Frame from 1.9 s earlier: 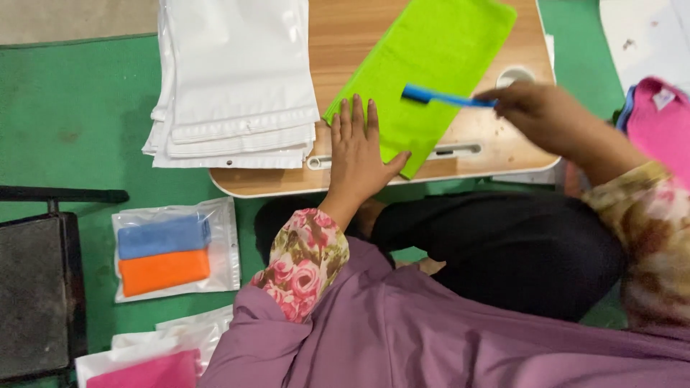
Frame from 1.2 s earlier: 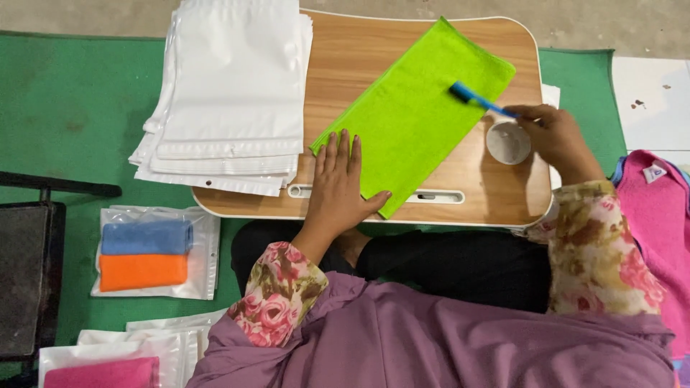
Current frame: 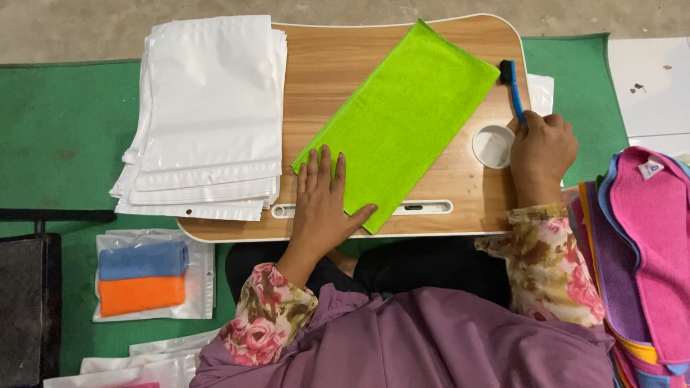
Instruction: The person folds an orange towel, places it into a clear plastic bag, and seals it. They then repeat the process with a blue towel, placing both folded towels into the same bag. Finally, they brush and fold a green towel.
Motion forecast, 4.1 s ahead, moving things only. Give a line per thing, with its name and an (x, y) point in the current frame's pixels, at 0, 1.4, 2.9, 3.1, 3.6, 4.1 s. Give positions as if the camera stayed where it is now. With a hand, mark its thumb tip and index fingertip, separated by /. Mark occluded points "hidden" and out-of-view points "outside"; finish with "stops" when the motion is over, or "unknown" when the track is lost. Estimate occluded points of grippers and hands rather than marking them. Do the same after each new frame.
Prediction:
lime green towel: (397, 125) (397, 114) (382, 146) (386, 135) (387, 126) (386, 125)
left hand: (373, 205)/(341, 153) (333, 186)/(337, 172) (320, 205)/(340, 195) (311, 172)/(333, 147) (344, 161)/(344, 125) (345, 157)/(344, 125)
right hand: (525, 127)/(527, 115) (370, 248)/(362, 188) (432, 204)/(414, 201) (430, 163)/(420, 164) (436, 147)/(450, 111) (430, 142)/(427, 131)

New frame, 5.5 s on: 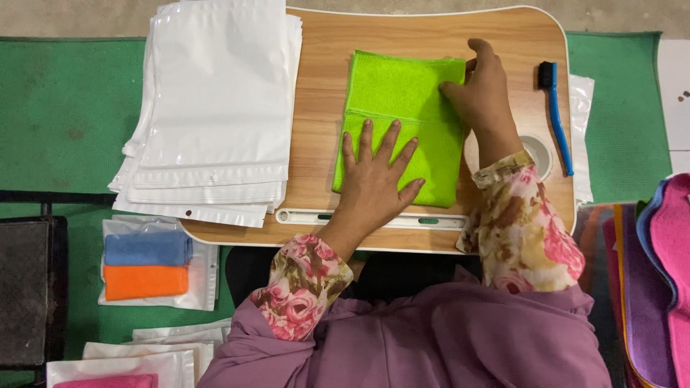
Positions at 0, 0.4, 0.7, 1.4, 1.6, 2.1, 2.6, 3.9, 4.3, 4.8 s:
lime green towel: (403, 124) (402, 127) (405, 149) (403, 153) (403, 154) (402, 153) (402, 153) (396, 171) stops
left hand: (423, 180)/(415, 139) (424, 179)/(411, 140) (374, 151)/(365, 147) (353, 133)/(334, 117) (348, 139)/(336, 119) (349, 147)/(359, 134) (344, 131)/(343, 98) (345, 169)/(343, 140) (347, 172)/(343, 136) (346, 179)/(348, 127)
right hand: (446, 85)/(469, 44) (460, 107)/(454, 77) (458, 143)/(445, 136) (452, 160)/(447, 151) (456, 155)/(453, 153) (446, 153)/(449, 154) (451, 151)/(461, 106) (453, 190)/(443, 176) (445, 196)/(438, 182) (441, 201)/(456, 143)

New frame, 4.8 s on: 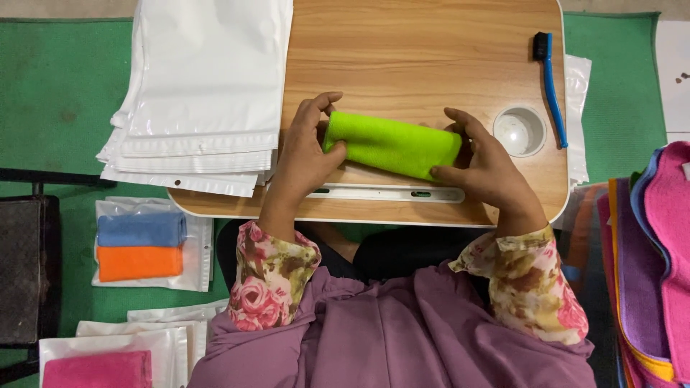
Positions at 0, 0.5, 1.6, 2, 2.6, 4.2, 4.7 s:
lime green towel: (392, 144) (425, 117) (528, 56) (551, 39) (555, 34) (535, 44) (535, 44)
blue brush with black bristles: (551, 91) (551, 91) (560, 73) (566, 74) (575, 80) (562, 94) (562, 94)
pink towel: (668, 242) (668, 242) (668, 242) (668, 242) (668, 242) hidden outside
left hand: (337, 149)/(339, 94) (383, 113)/(364, 68) (501, 54)/(511, 20) (535, 52)/(559, 8) (569, 62)/(560, 29) outside outside
right hand: (434, 173)/(449, 114) (448, 161)/(459, 139) (566, 120)/(564, 96) (567, 111)/(572, 91) (572, 123)/(590, 104) unknown

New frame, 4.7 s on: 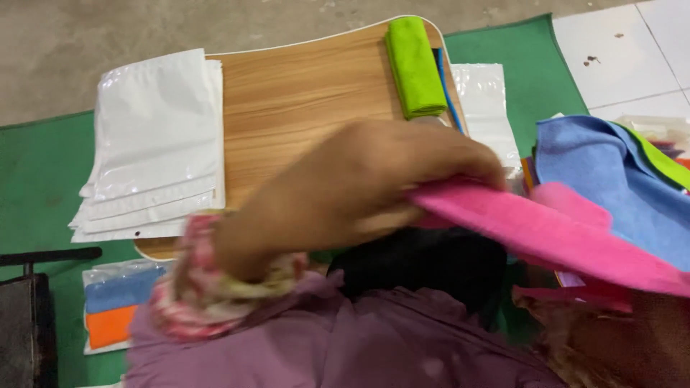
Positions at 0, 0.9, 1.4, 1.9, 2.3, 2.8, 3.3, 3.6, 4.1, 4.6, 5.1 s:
blue brush with black bristles: (447, 92) (447, 92) (447, 92) (447, 92) (447, 92) (442, 89) (461, 76) (436, 65) (452, 74) (459, 76) (464, 61)
pink towel: (550, 235) (164, 183) (274, 124) (246, 56) (300, 125) (312, 130) (311, 129) (316, 127) (322, 128) (319, 130) (314, 124)
left hand: (469, 205)/(501, 187) (127, 113)/(160, 88) unknown

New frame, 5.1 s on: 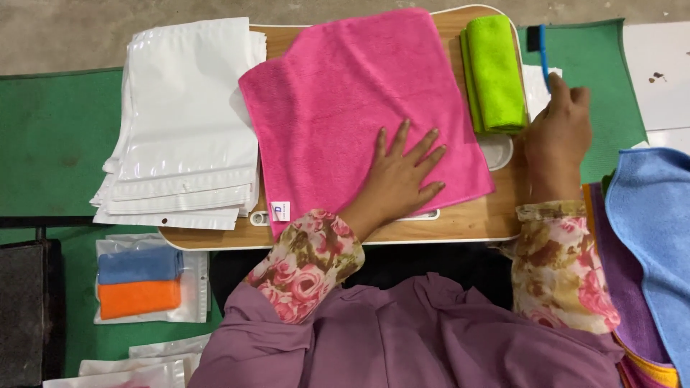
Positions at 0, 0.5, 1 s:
blue brush with black bristles: (544, 67) (511, 102) (419, 147)
pink towel: (364, 121) (373, 134) (374, 136)
left hand: (447, 184)/(447, 144) (397, 161)/(407, 138) (291, 72)/(279, 40)
right hand: (554, 107)/(553, 75) (517, 144)/(518, 116) (447, 179)/(442, 156)

